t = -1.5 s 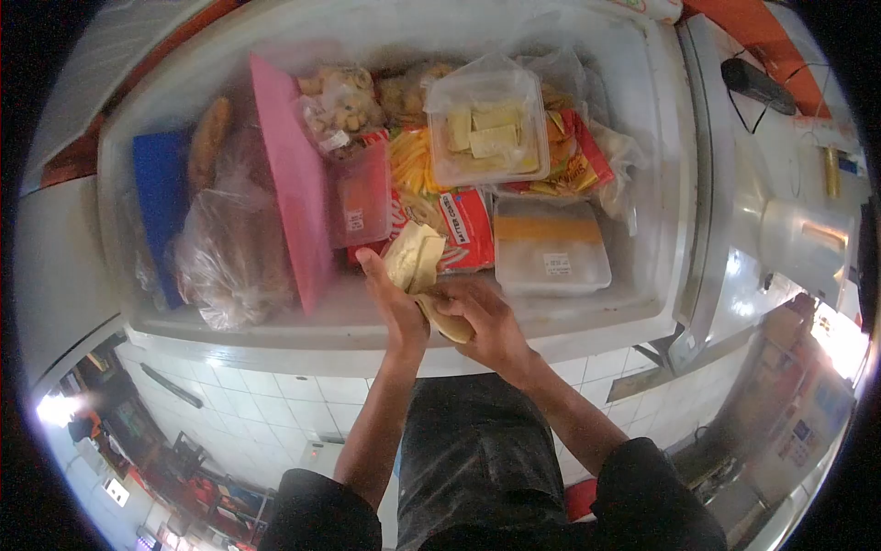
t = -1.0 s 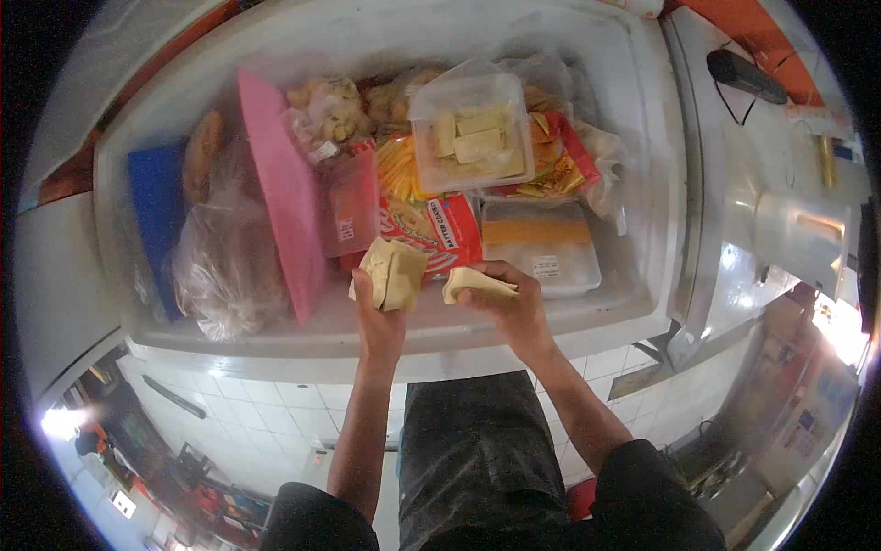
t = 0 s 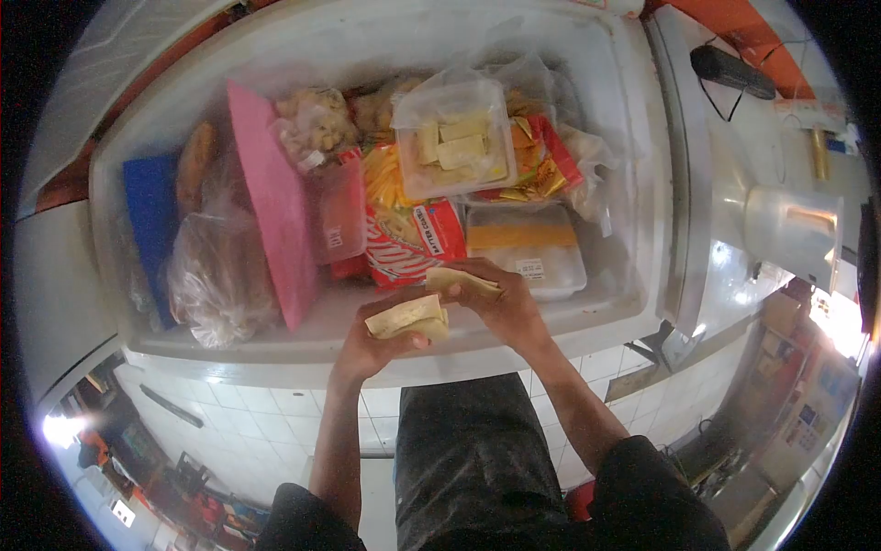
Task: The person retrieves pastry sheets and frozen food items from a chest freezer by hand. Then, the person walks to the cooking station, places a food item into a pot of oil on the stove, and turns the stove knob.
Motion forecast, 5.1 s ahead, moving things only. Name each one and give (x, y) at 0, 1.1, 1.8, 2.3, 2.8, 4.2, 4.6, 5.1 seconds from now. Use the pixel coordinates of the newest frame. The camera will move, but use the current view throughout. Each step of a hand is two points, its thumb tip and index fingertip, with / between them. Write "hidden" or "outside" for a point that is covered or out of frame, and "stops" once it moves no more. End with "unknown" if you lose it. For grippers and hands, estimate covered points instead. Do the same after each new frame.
stack of pastry sheets: (407, 318) (404, 326) (392, 324) (395, 322) (399, 318) (429, 320) (413, 312) (397, 317)
folded pastry sheet: (460, 281) (455, 295) (451, 293) (451, 288) (454, 289) (486, 299) (475, 290) (456, 255)
left hand: (425, 337)/(423, 290) (407, 375)/(415, 294) (373, 360)/(408, 301) (373, 330)/(415, 302) (387, 334)/(422, 298) (413, 342)/(445, 293) (407, 336)/(414, 293) (400, 333)/(389, 306)
right hand: (449, 288)/(450, 273) (473, 276)/(460, 284) (483, 280)/(467, 283) (483, 287)/(480, 283) (484, 313)/(489, 299) (511, 296)/(511, 282) (485, 278)/(476, 258) (451, 245)/(448, 233)

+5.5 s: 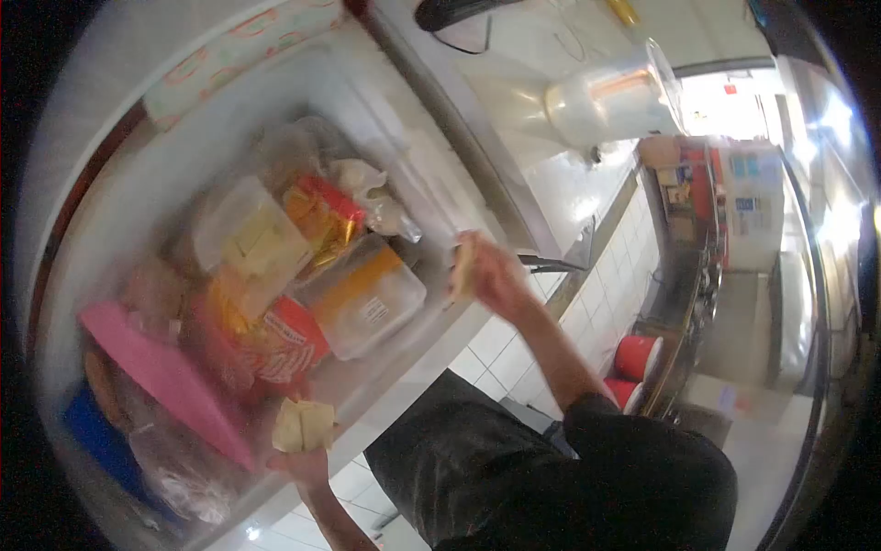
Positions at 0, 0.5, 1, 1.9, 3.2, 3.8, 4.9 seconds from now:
stack of pastry sheets: (303, 424) (369, 370) (398, 349) (392, 356) (421, 342) (409, 371) (417, 378)
folded pastry sheet: (463, 270) (572, 203) (573, 200) hidden hidden (569, 197) (576, 200)
left hand: (265, 452)/(285, 402) (336, 380)/(358, 339) (388, 347)/(393, 322) (353, 371)/(378, 326) (400, 356)/(409, 316) (383, 378)/(397, 341) (383, 407)/(398, 346)
right hand: (480, 243)/(458, 240) (572, 182)/(569, 188) (569, 182)/(589, 163) (551, 208)/(568, 173) (568, 201)/(572, 185) (573, 200)/(572, 187) (585, 213)/(587, 195)

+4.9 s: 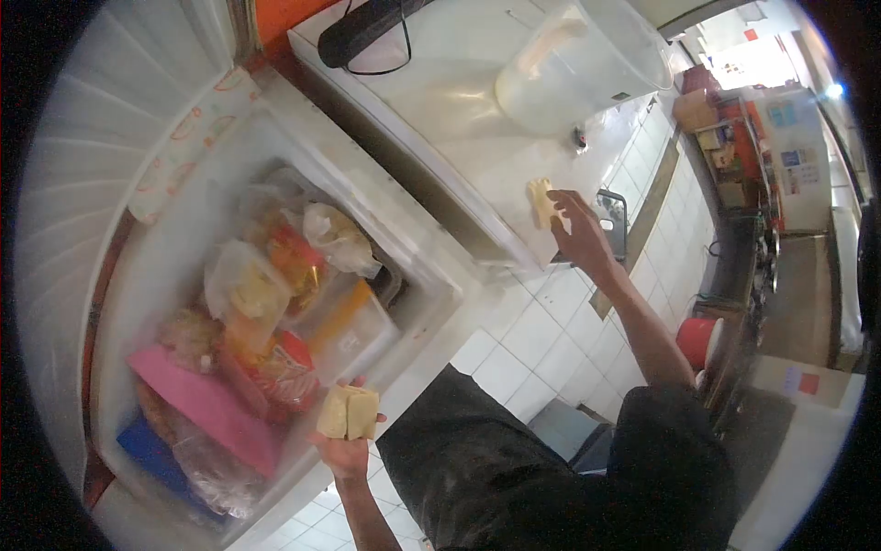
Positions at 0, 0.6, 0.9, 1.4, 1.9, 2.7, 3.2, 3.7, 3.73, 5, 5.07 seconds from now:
stack of pastry sheets: (348, 412) (346, 413) (344, 417) (342, 426) (355, 406) (359, 402) (348, 411) (364, 404) stops
left hand: (305, 435)/(339, 382) (302, 436)/(337, 384) (299, 442)/(337, 387) (297, 451)/(332, 397) (311, 429)/(348, 379) (314, 426)/(351, 375) (302, 437)/(337, 379) (315, 429)/(356, 375) (316, 429)/(357, 374) (309, 428)/(349, 371) (307, 428)/(350, 371)
right hand: (553, 217)/(552, 196) (534, 210)/(533, 183) (539, 213)/(536, 184) (547, 221)/(544, 191) (549, 227)/(539, 197) (553, 231)/(547, 204) (587, 234)/(581, 221) (568, 239)/(559, 225) (567, 238)/(559, 224) (564, 216)/(566, 213) (563, 214)/(564, 211)

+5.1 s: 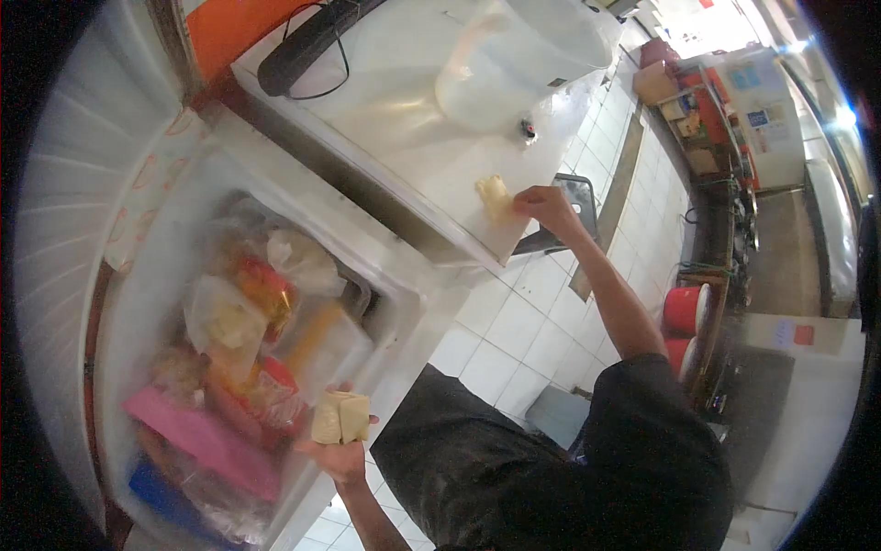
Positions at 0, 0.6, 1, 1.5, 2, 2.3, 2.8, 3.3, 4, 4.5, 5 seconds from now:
stack of pastry sheets: (340, 417) (344, 413) (348, 410) (348, 411) (341, 418) (342, 420) (344, 420) (339, 418) (268, 412) (261, 429) (265, 424)
left hand: (292, 446)/(326, 388) (293, 440)/(331, 385) (296, 432)/(334, 381) (298, 434)/(335, 385) (289, 445)/(325, 392) (287, 443)/(329, 390) (290, 443)/(335, 392) (293, 441)/(330, 391) (248, 427)/(252, 387) (269, 440)/(252, 407) (275, 435)/(264, 408)
right hand: (515, 207)/(517, 204) (512, 198)/(514, 200) (510, 198)/(514, 201) (504, 187)/(509, 191) (499, 184)/(505, 187) (501, 177)/(507, 183) (495, 173)/(502, 182) (497, 165)/(507, 177) (299, 419)/(271, 395) (295, 429)/(276, 425) (282, 422)/(271, 414)

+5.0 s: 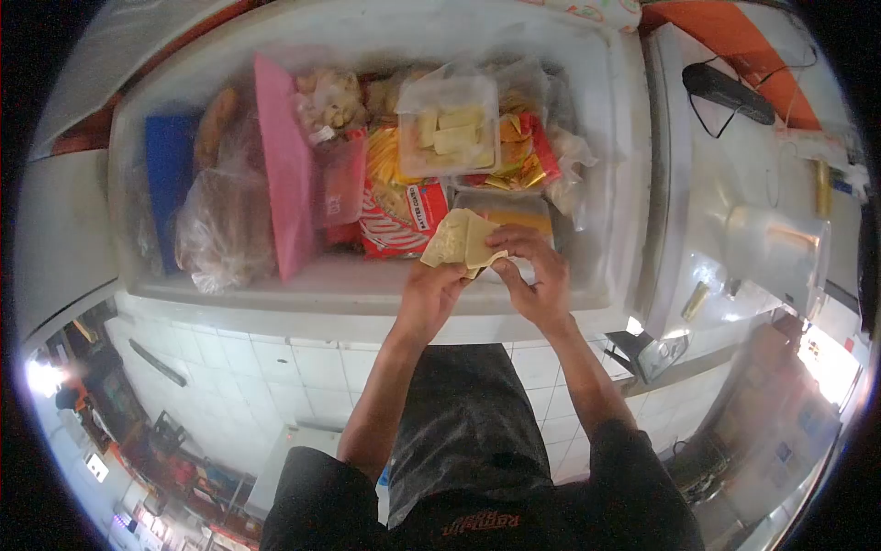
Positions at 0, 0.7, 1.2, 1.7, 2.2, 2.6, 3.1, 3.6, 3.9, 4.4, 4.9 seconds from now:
stack of pastry sheets: (454, 241) (463, 246) (456, 257) (429, 251) (467, 253) (475, 246) (460, 241) (462, 244) (429, 198) (429, 130) (432, 133)
folded pastry sheet: (483, 242) (506, 230) (540, 201) (667, 280) (698, 266) stops
folded pastry sheet: hidden hidden hidden hidden hidden hidden (490, 240) (510, 234) (544, 214) (550, 204) (511, 205)
left hand: (458, 263)/(468, 230) (471, 272)/(478, 240) (470, 279)/(471, 239) (461, 277)/(463, 244) (467, 245)/(499, 229) (495, 253)/(495, 227) (436, 248)/(450, 227) (433, 240)/(453, 221) (395, 183)/(425, 171) (443, 142)/(434, 132) (484, 215)/(491, 203)
right hand: (491, 264)/(498, 248) (521, 224)/(520, 224) (575, 188)/(550, 184) (668, 286)/(676, 273) (708, 270)/(725, 266) (503, 251)/(511, 218) (489, 244)/(495, 211) (512, 239)/(509, 211) (558, 213)/(566, 187) (560, 209)/(570, 183) (530, 240)/(536, 227)

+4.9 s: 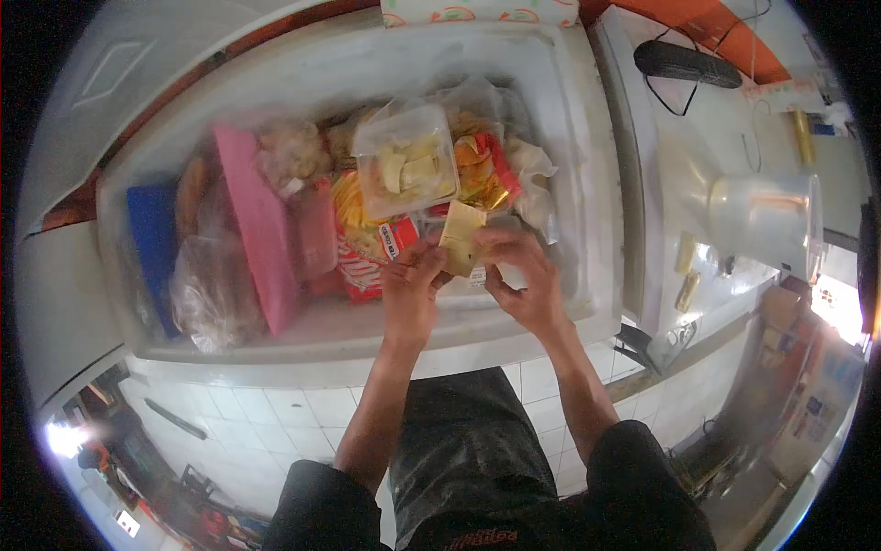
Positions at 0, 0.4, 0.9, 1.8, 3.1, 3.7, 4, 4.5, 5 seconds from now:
folded pastry sheet: (461, 238) (452, 244) (397, 277) (357, 218) (376, 207) (380, 206) (388, 185) hidden hidden
folded pastry sheet: hidden hidden hidden hidden (412, 163) (395, 168) (407, 126) (653, 279) (693, 294)
left hand: (436, 253)/(445, 238) (410, 258)/(425, 237) (388, 272)/(390, 258) (346, 210)/(355, 206) (372, 200)/(376, 195) (379, 204)/(378, 190) (385, 175)/(387, 172) (422, 277)/(424, 261) (604, 329)/(608, 324)
right hand: (486, 270)/(486, 257) (457, 278)/(479, 226) (440, 185)/(438, 166) (405, 177)/(405, 151) (416, 172)/(418, 152) (397, 179)/(403, 163) (411, 111)/(410, 120) (658, 289)/(656, 279) (690, 303)/(704, 296)

